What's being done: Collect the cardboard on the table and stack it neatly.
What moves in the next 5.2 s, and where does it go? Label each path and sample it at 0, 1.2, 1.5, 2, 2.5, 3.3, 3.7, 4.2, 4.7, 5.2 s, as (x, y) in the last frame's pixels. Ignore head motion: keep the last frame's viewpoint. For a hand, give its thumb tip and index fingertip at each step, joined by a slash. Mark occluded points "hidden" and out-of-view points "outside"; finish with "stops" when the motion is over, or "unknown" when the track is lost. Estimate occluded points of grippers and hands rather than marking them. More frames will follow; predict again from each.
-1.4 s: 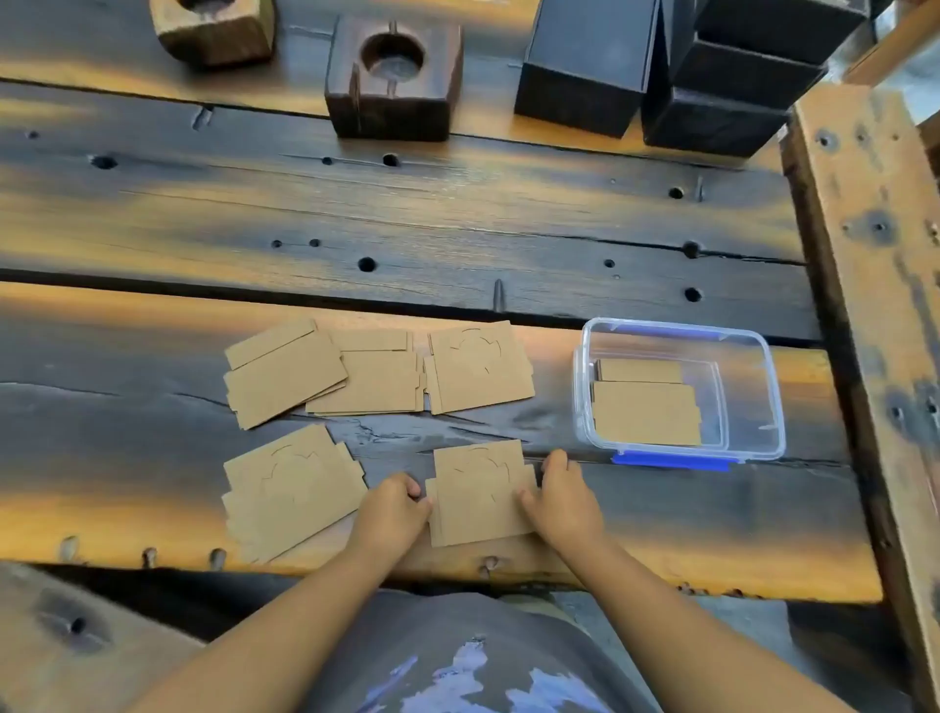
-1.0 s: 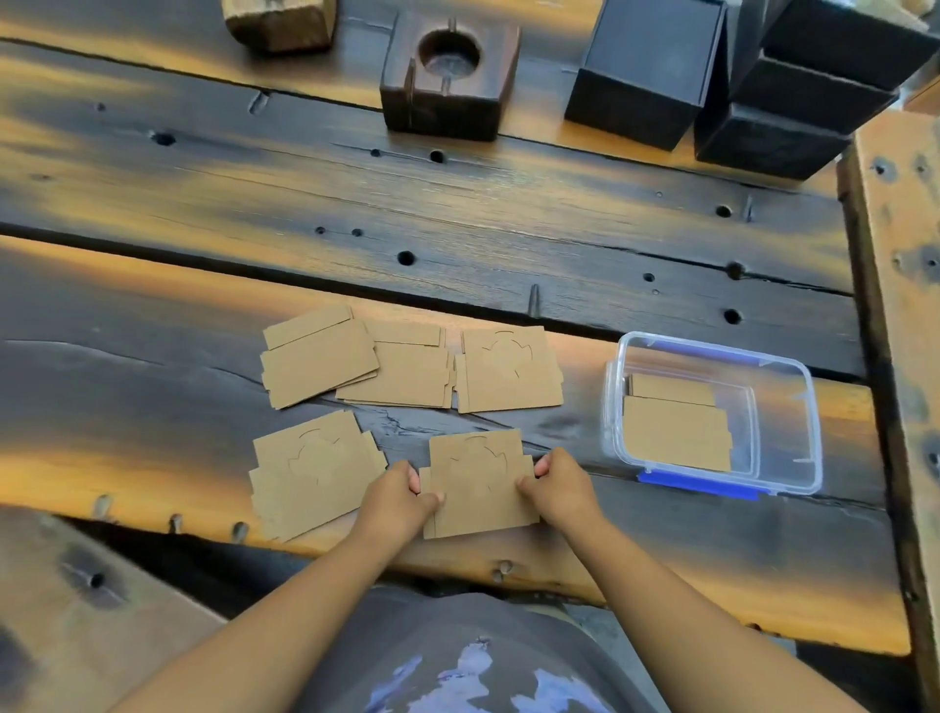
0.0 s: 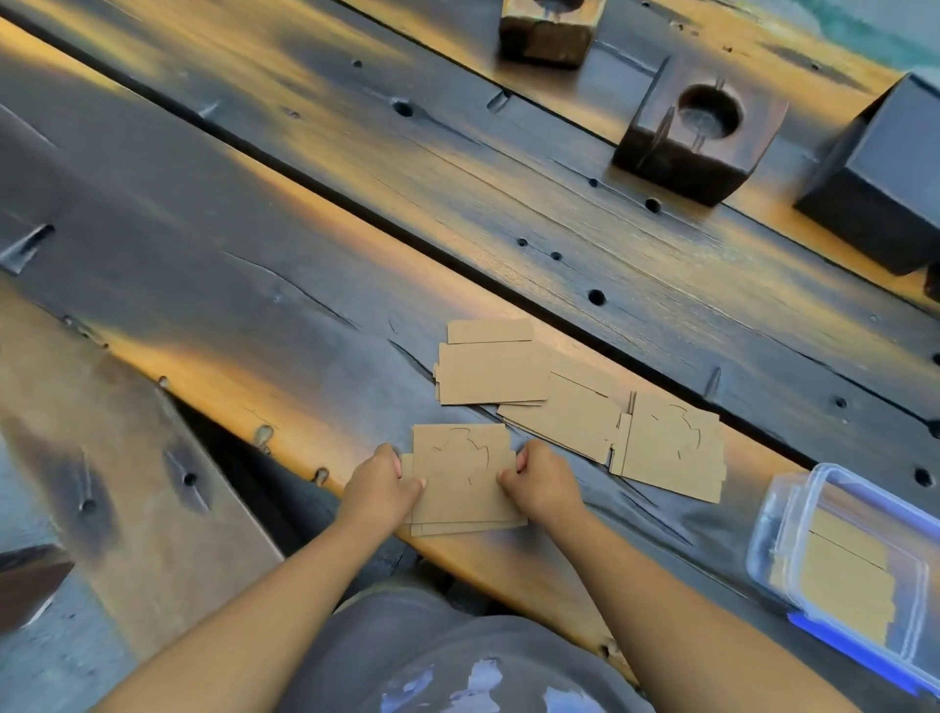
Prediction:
brown die-cut cardboard stack: (461, 475) (479, 443) (486, 376) (487, 365) (489, 364) (570, 389) (567, 403) (544, 391) (553, 406) (646, 438)
left hand: (420, 475)/(398, 476) (444, 454)/(414, 445) (454, 388)/(425, 378) (456, 372)/(431, 367) (458, 367)/(434, 361) (544, 390)/(518, 369) (541, 401)/(516, 375) (518, 388)/(485, 365) (532, 407)/(504, 386) (627, 441)/(592, 416)
right hand: (505, 472)/(520, 470) (517, 448)/(543, 440) (522, 383)/(547, 375) (522, 367)/(544, 359) (525, 361)/(552, 353) (599, 407)/(629, 406) (600, 429)/(619, 420) (575, 413)/(600, 408) (578, 423)/(600, 417) (682, 454)/(704, 447)

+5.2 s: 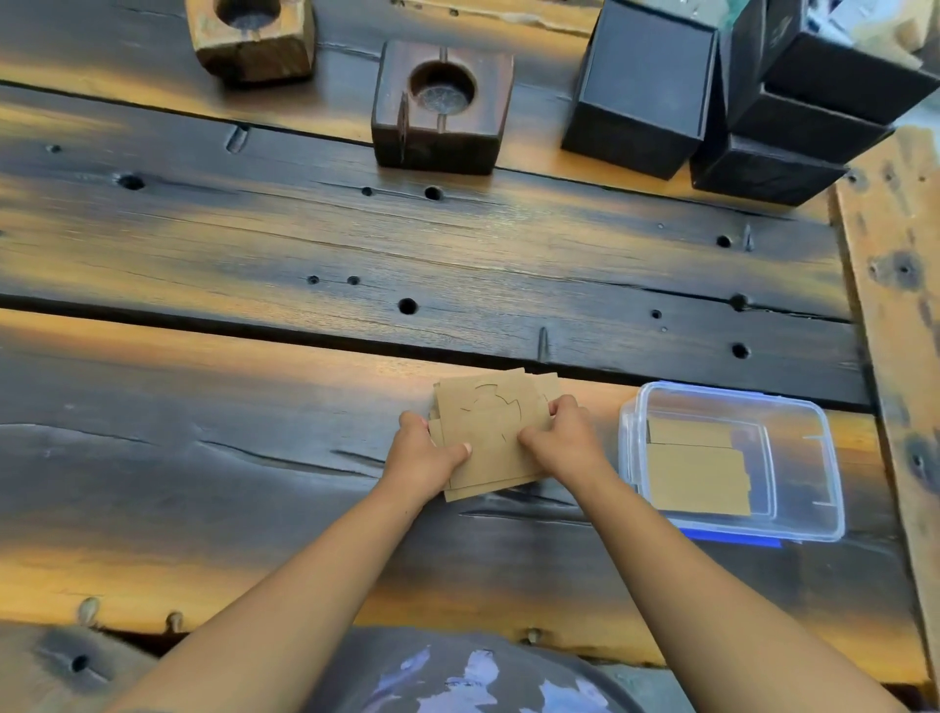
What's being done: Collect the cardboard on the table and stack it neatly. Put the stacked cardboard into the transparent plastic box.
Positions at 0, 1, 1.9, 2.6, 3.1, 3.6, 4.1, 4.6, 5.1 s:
brown die-cut cardboard stack: (488, 431) (532, 419) (530, 448) (663, 468) (789, 470) (735, 472) (719, 472) (774, 487) (770, 504)
left hand: (469, 443)/(433, 431) (510, 433)/(471, 420) (501, 451)/(468, 427) (613, 455)/(572, 424) (728, 458)/(683, 424) (684, 465)/(640, 429) (674, 465)/(635, 442) (708, 480)/(690, 457) (938, 704)/outside
right hand: (523, 432)/(543, 415) (561, 420)/(579, 404) (552, 447)/(572, 429) (668, 458)/(688, 456) (772, 462)/(794, 455) (730, 473)/(746, 463) (718, 469)/(731, 461) (787, 486)/(788, 470) outside

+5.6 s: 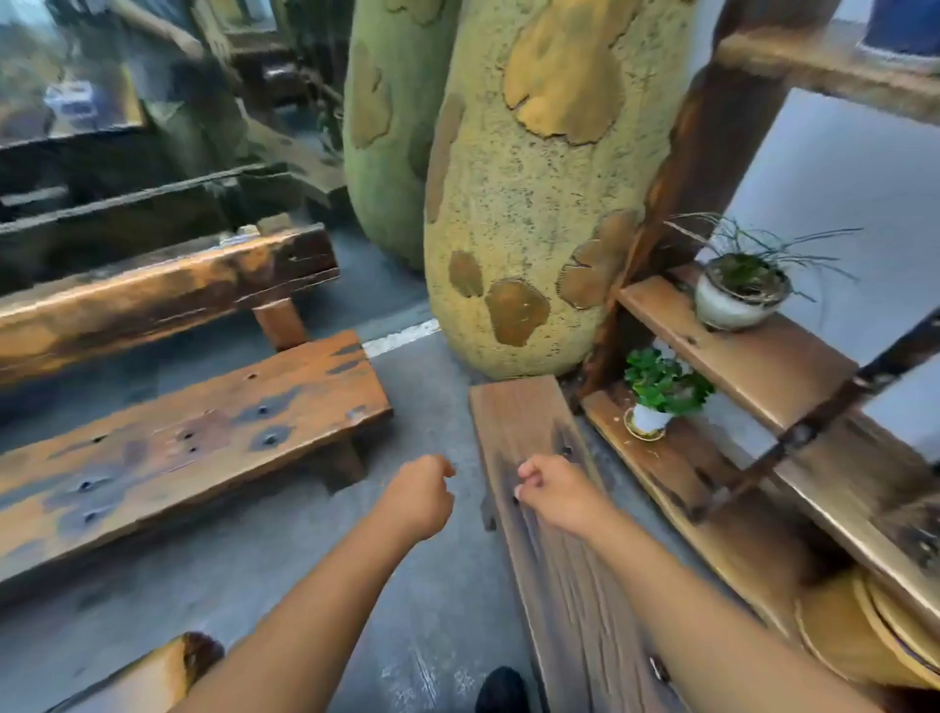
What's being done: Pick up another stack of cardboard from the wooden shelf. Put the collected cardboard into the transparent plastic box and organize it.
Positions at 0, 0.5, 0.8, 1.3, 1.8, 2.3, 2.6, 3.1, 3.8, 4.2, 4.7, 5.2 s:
left hand: (446, 489)/(449, 469) (786, 402)/(793, 400) outside outside outside outside outside outside outside outside outside outside
right hand: (520, 496)/(522, 487) (878, 454)/(879, 456) outside outside outside outside outside outside outside outside outside outside

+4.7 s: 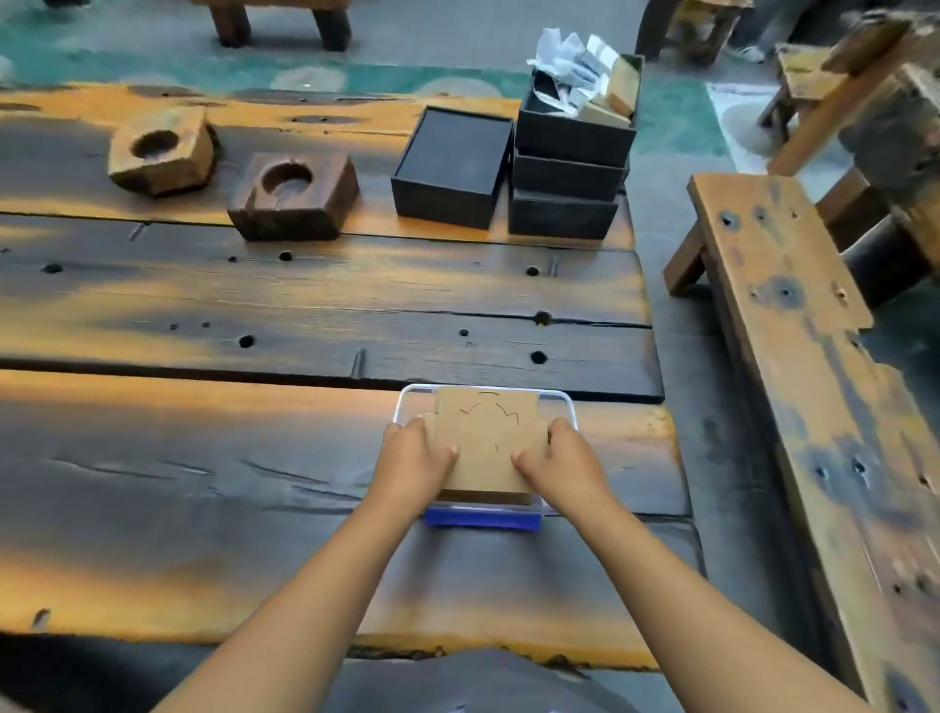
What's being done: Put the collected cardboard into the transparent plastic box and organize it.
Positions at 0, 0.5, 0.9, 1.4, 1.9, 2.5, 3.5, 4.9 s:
thick stack of brown cardboard: (486, 441) (480, 456) (482, 454) (486, 455) (487, 457) (483, 459) (488, 465) (486, 468)
left hand: (451, 444)/(437, 433) (453, 469)/(433, 467) (465, 456)/(440, 430) (474, 461)/(461, 437) (480, 459)/(463, 438) (478, 464)/(442, 438) (473, 480)/(453, 456) (470, 467)/(450, 461)
right hand: (515, 452)/(538, 441) (506, 471)/(533, 462) (502, 458)/(535, 437) (493, 451)/(510, 435) (494, 457)/(513, 445) (492, 460)/(514, 446) (501, 474)/(525, 452) (501, 466)/(526, 451)

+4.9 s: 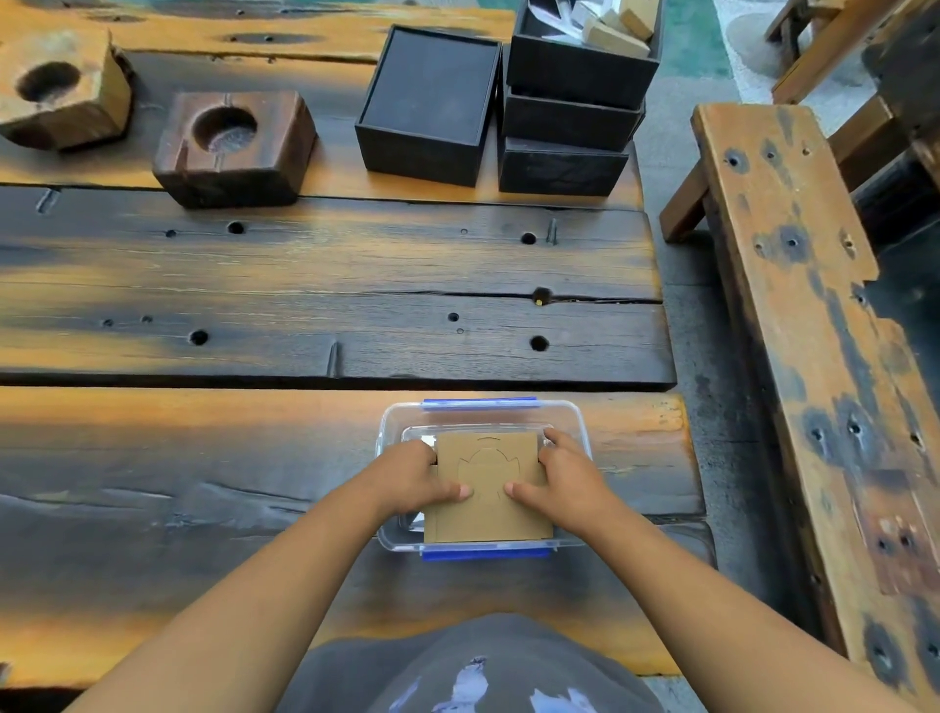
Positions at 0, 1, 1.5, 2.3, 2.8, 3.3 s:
left hand: (469, 487)/(447, 483) (475, 500)/(444, 464) (476, 505)/(452, 481) (473, 504)/(446, 488) (459, 505)/(442, 488) (468, 506)/(446, 479)
right hand: (504, 482)/(529, 457) (496, 496)/(524, 462) (492, 497)/(525, 463) (500, 491)/(527, 472) (497, 488)/(517, 469) (497, 490)/(515, 469)

